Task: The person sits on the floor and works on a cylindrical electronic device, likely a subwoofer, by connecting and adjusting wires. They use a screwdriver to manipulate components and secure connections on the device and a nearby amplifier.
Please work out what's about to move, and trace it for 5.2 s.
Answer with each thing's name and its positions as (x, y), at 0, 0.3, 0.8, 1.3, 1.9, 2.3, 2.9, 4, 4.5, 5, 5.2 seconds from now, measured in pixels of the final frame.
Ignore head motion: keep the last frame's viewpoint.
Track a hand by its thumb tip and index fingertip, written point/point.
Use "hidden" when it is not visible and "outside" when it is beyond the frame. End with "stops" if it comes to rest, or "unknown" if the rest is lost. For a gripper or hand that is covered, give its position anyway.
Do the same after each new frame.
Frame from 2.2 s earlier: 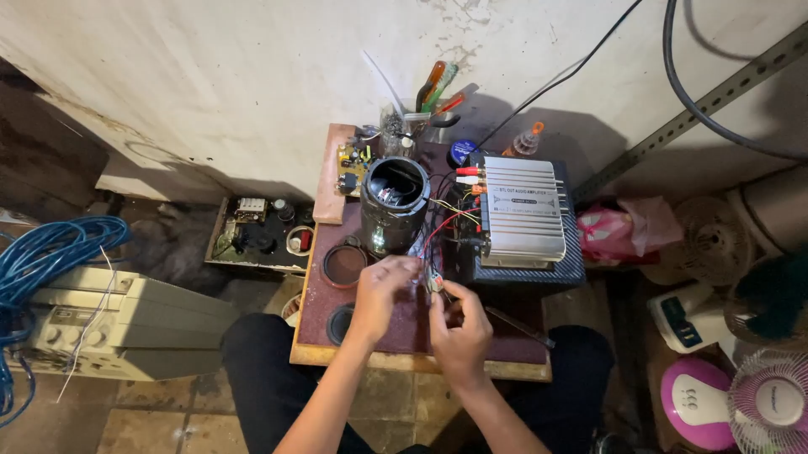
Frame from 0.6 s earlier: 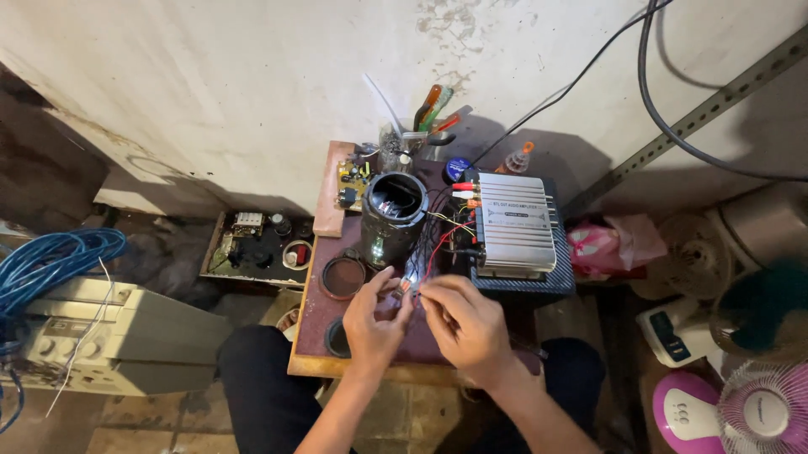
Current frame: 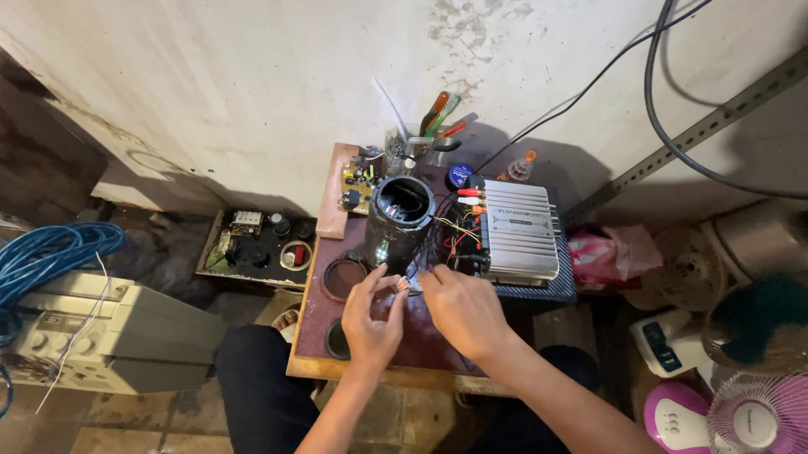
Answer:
small LED circuit module with white plugs: (404, 285) (403, 287) (402, 287) (418, 289) (424, 287) (422, 289) (425, 288) (415, 287) stops
red wire: (448, 242) (449, 244) (449, 244) (439, 266) (442, 255) (438, 253) (438, 253) (428, 262) (429, 264) (424, 277) (428, 268)
left hand: (405, 288)/(385, 267) (406, 288)/(387, 266) (410, 290)/(388, 266) (420, 294)/(418, 280) (422, 292)/(421, 279) (396, 273)/(386, 267) (430, 226)/(388, 139) (416, 240)/(403, 143) (418, 241)/(406, 146) (411, 247)/(371, 160) (399, 249)/(376, 187)
right hand: (426, 283)/(429, 289) (421, 278)/(420, 286) (425, 279)/(424, 286) (439, 334)/(437, 326) (427, 310)/(437, 274) (425, 301)/(441, 266) (421, 310)/(436, 272) (427, 282)/(421, 270) (411, 291)/(415, 282) (429, 303)/(425, 297) (426, 304)/(425, 298)

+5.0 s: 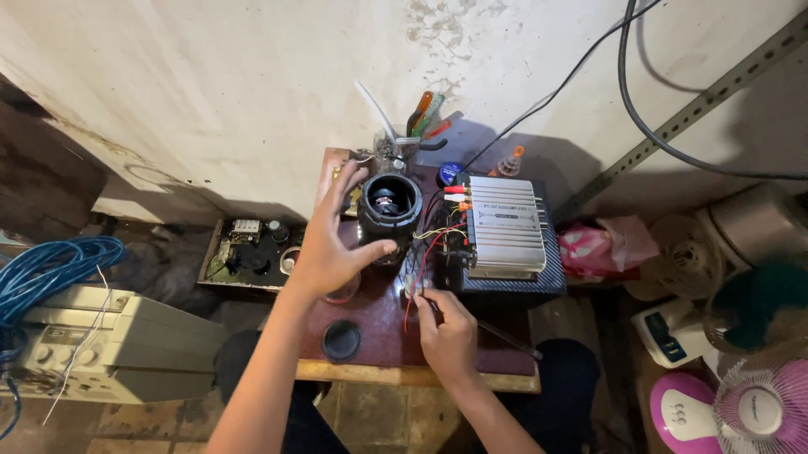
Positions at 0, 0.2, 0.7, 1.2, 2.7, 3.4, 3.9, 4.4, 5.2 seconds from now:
red wire: (414, 275) (419, 265) (422, 266) (422, 273) (420, 288) (419, 288) (405, 296) (377, 280) (385, 275)
left hand: (397, 245)/(354, 161) (385, 247)/(360, 188) (408, 234)/(384, 203) (372, 281)/(375, 268) (397, 290)/(403, 283) (399, 294)/(402, 287) (403, 291)/(407, 294) (402, 295)/(402, 288) (388, 317)/(400, 281)
right hand: (421, 300)/(417, 294) (419, 302)/(418, 296) (419, 304)/(421, 297) (422, 298)/(419, 292) (418, 305)/(421, 304) (419, 295)/(417, 303) (419, 323)/(418, 309) (415, 325)/(423, 307) (443, 314)/(447, 308)

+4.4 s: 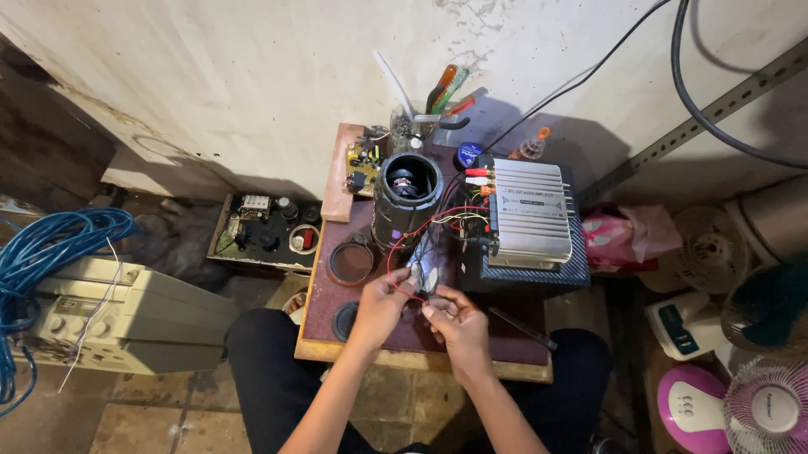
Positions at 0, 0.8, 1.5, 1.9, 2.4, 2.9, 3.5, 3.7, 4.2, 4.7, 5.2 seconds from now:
red wire: (390, 262) (400, 258) (403, 261) (405, 262) (409, 260) (413, 261) (426, 228) (451, 301) (442, 293) (403, 246) (397, 245)
thin black wire: (422, 252) (421, 254) (407, 280) (410, 287) (406, 296) (412, 295) hidden hidden hidden (415, 283) (415, 283)
left hand: (415, 278)/(416, 272) (400, 301)/(414, 265) (396, 297)/(394, 285) (391, 315)/(396, 310) (389, 312)/(399, 287) (397, 312)/(404, 298) (464, 255)/(470, 233) (467, 231)/(464, 238) (431, 191)/(433, 168) (437, 207)/(398, 114) (435, 209)/(402, 113)
right hand: (427, 309)/(436, 291) (458, 300)/(462, 294) (465, 297)/(466, 293) (460, 304)/(460, 298) (462, 304)/(460, 301) (461, 307)/(457, 298) (457, 309)/(455, 304) (459, 308)/(455, 305) (455, 310)/(454, 305) (456, 306)/(454, 300) (443, 304)/(439, 301)

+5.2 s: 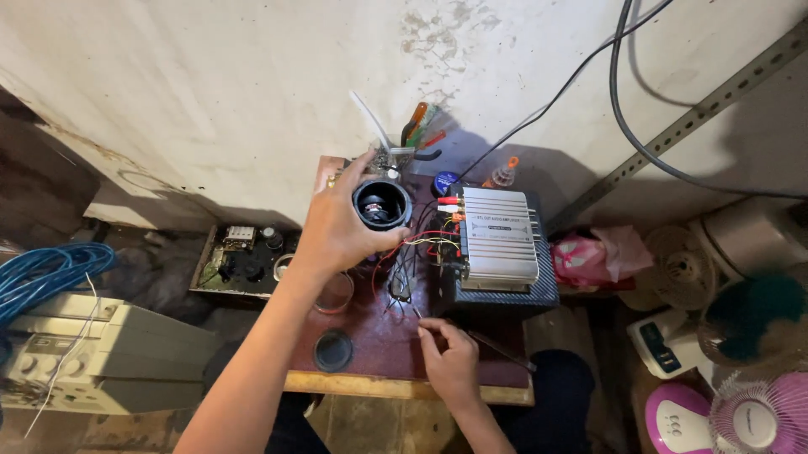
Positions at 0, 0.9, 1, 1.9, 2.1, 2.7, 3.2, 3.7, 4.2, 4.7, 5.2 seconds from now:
red wire: (375, 272) (354, 271) (352, 272) (349, 270) (349, 270) (349, 270) (349, 270) (355, 275) (355, 277) (355, 279) (369, 279)
thin black wire: (393, 309) (395, 278) (395, 278) (395, 277) (396, 281) (398, 290) (395, 295) (397, 295) (388, 297) (388, 299) (394, 304)
left hand: (407, 237)/(374, 149) (405, 313)/(401, 302) (404, 314)/(397, 312) (383, 306)/(382, 294) (378, 302)/(379, 293) (376, 305)/(384, 289) (348, 327)/(346, 317) (408, 324)/(413, 321) (405, 323)/(404, 330) stops
right hand: (423, 330)/(419, 326) (390, 338)/(385, 332) (394, 335)/(391, 323) (398, 333)/(405, 294) (408, 334)/(410, 296) (420, 337)/(409, 304) (412, 330)/(412, 292) (419, 336)/(411, 292) (423, 338)/(427, 317) (414, 332)/(416, 332) (423, 330)/(420, 334)

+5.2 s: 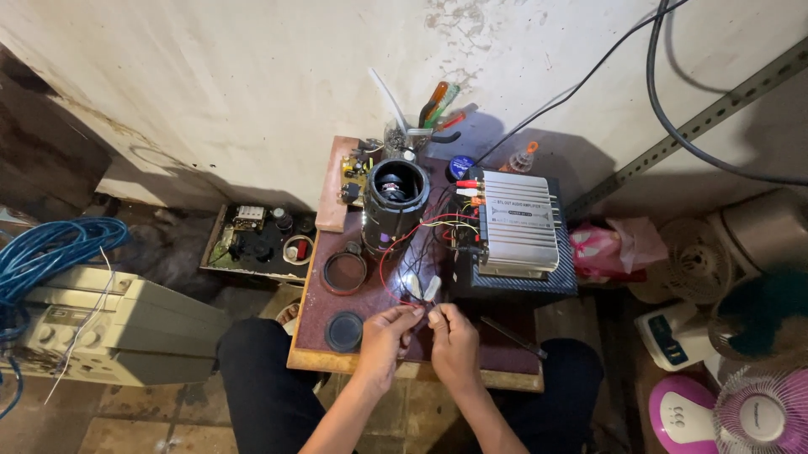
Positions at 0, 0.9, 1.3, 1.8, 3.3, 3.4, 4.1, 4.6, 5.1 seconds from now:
thin black wire: (407, 289) (410, 293) (413, 293) (413, 274) (412, 270) (413, 271) (404, 293) stops
left hand: (420, 310)/(419, 316) (422, 313)/(423, 320) (416, 317)/(419, 328) (418, 301)/(405, 274) (400, 270)/(385, 282) (393, 268)/(403, 257) (394, 275)/(401, 273) (396, 281)/(400, 269) (391, 295)/(397, 296)
right hand: (435, 315)/(431, 319) (430, 317)/(429, 322) (426, 310)/(424, 317) (420, 308)/(422, 288) (421, 312)/(419, 290) (419, 311)/(422, 288) (425, 320)/(428, 293) (424, 308)/(425, 298) (444, 301)/(442, 289)

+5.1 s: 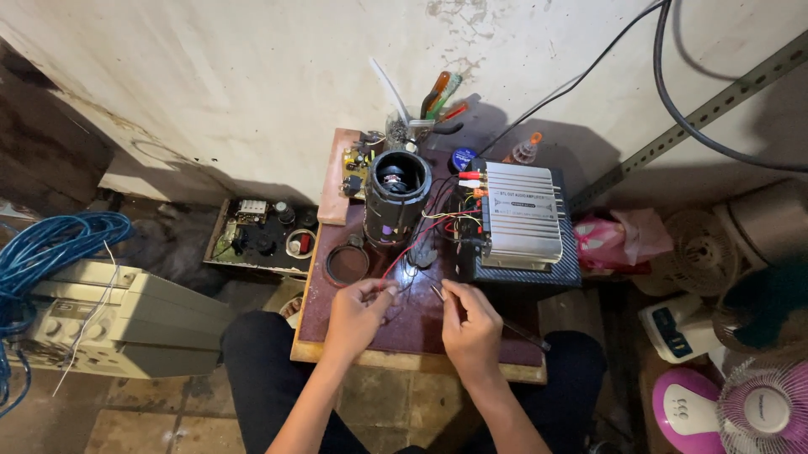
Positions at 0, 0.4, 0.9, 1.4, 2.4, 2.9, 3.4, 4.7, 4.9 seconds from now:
red wire: (399, 257) (406, 254) (459, 262) (440, 250) (440, 249) (432, 254) stops
thin black wire: (407, 285) (407, 285) (407, 285) (404, 282) (398, 270) (398, 272) (401, 275) (402, 269) (407, 278)
left hand: (394, 288)/(399, 289) (390, 290)/(398, 299) (430, 337)/(443, 323) (385, 281)/(381, 294) (389, 273)/(392, 268) (397, 293)/(402, 290) (403, 290)/(402, 304) (405, 281)/(404, 294) (408, 288)/(410, 299)
right hand: (446, 294)/(444, 281) (449, 295)/(446, 284) (434, 298)/(429, 292) (435, 302)/(424, 289) (434, 299)/(417, 289) (420, 303)/(406, 293) (414, 308)/(410, 299) stops

